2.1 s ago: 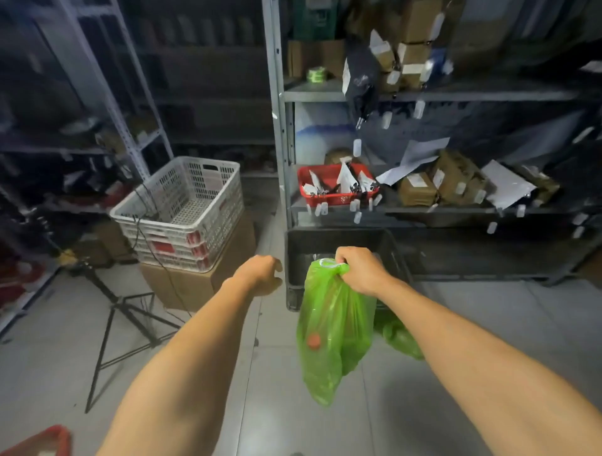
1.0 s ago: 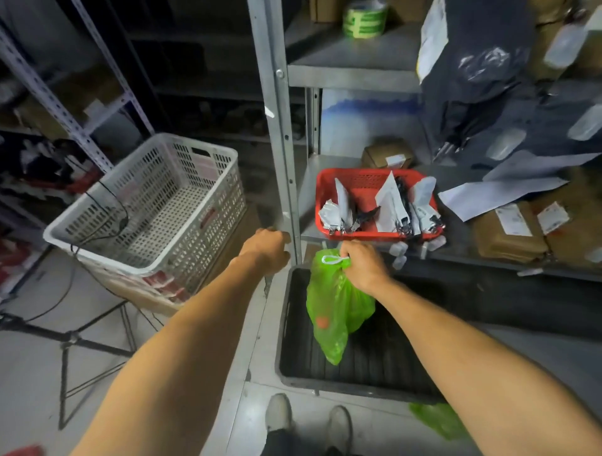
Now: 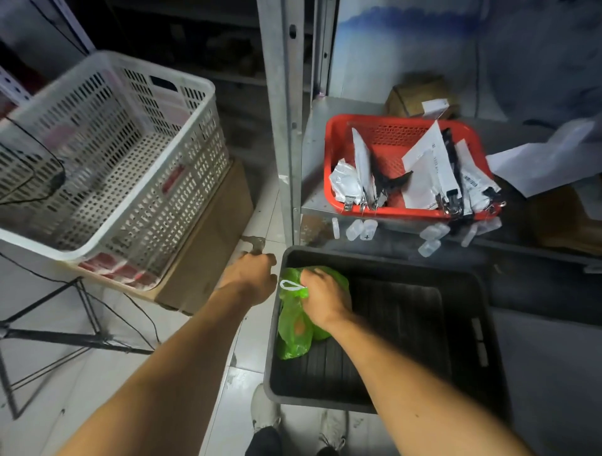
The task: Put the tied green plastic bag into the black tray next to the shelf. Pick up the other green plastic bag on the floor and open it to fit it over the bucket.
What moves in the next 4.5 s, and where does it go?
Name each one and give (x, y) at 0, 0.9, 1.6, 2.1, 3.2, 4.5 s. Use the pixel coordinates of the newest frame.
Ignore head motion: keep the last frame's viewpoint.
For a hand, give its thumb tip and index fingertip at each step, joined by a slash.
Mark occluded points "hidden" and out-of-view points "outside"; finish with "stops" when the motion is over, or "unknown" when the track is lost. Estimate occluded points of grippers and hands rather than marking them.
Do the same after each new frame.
tied green plastic bag: (303, 315) (435, 403) stops
empty green plastic bag: (442, 402) (442, 402) (442, 402) (442, 402) (442, 402) (458, 389)
left hand: (271, 274)/(274, 263) (329, 247)/(323, 225) outside outside outside (450, 400)/(452, 395)
right hand: (309, 299)/(304, 288) (392, 291)/(394, 251) outside outside outside (490, 438)/(488, 420)

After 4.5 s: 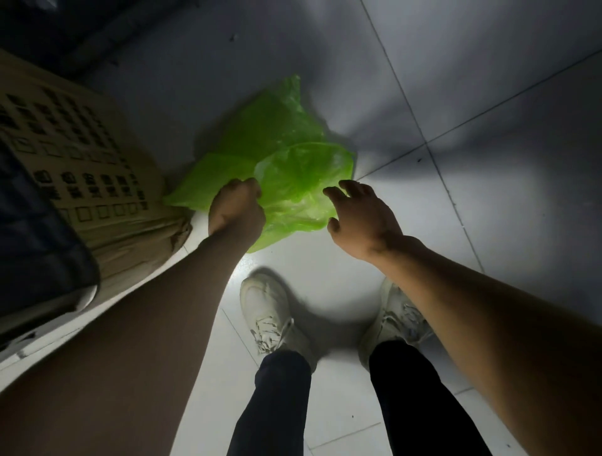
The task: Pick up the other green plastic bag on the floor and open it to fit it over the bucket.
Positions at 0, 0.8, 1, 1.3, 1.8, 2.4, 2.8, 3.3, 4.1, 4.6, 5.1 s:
empty green plastic bag: (275, 167) hidden hidden hidden hidden hidden hidden hidden hidden outside outside

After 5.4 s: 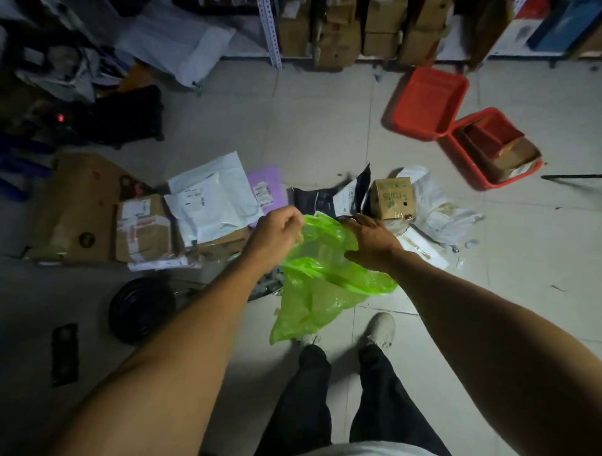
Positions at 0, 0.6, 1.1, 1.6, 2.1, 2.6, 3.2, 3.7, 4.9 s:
empty green plastic bag: (322, 273) (344, 271) (342, 281) (347, 251) (339, 253) (336, 260) (337, 260) (344, 254) (345, 256)
left hand: (299, 220)/(303, 230) (333, 246)/(307, 248) (306, 247)/(304, 250) (318, 229)/(316, 236) (316, 237)/(314, 244) (319, 245)/(316, 247) (321, 243)/(318, 242) (320, 233)/(315, 237) (327, 250)/(316, 244)
right hand: (348, 256)/(343, 220) (370, 232)/(369, 215) (371, 250)/(374, 249) (365, 236)/(366, 239) (349, 237)/(348, 239) (338, 244)/(340, 248) (340, 240)/(337, 241) (359, 238)/(362, 236) (361, 250)/(364, 235)

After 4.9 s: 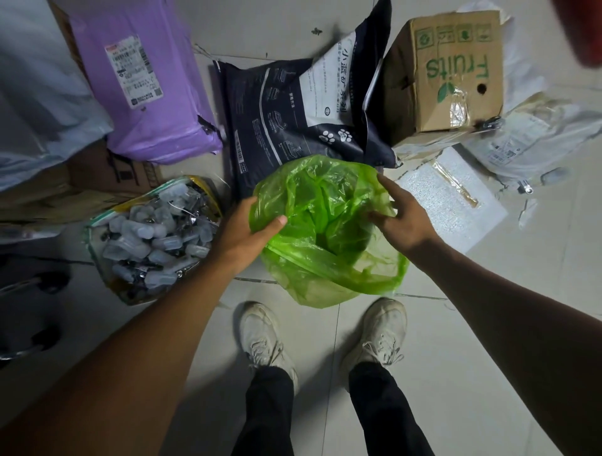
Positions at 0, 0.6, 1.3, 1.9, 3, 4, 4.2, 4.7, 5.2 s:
empty green plastic bag: (327, 228) (318, 229) (315, 230) (319, 228) (318, 221) (330, 217) (331, 220) (334, 220) (337, 220)
left hand: (284, 217)/(260, 197) (273, 280)/(251, 218) (281, 273)/(260, 241) (283, 282)/(266, 236) (282, 269)/(266, 239) (276, 230)/(265, 183) (278, 225)/(272, 196) (278, 230)/(271, 199) (277, 230)/(276, 201)
right hand: (365, 213)/(374, 174) (365, 273)/(373, 230) (361, 258)/(370, 227) (328, 264)/(321, 264) (350, 253)/(374, 218) (303, 235)/(296, 204) (302, 229)/(296, 201) (314, 214)/(316, 207) (305, 232)/(304, 207)

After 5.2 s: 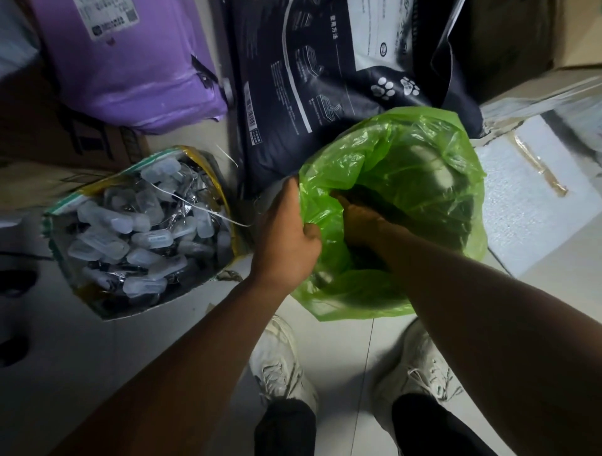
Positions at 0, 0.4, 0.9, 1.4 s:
empty green plastic bag: (388, 212) (386, 212) (387, 214) (391, 228)
left hand: (306, 226)/(306, 183) (320, 224)/(304, 177) (320, 221)/(295, 179) (315, 211)/(304, 172)
right hand: (336, 226)/(335, 194) (356, 230)/(349, 195) (399, 245)/(389, 204) (421, 191)/(456, 124)

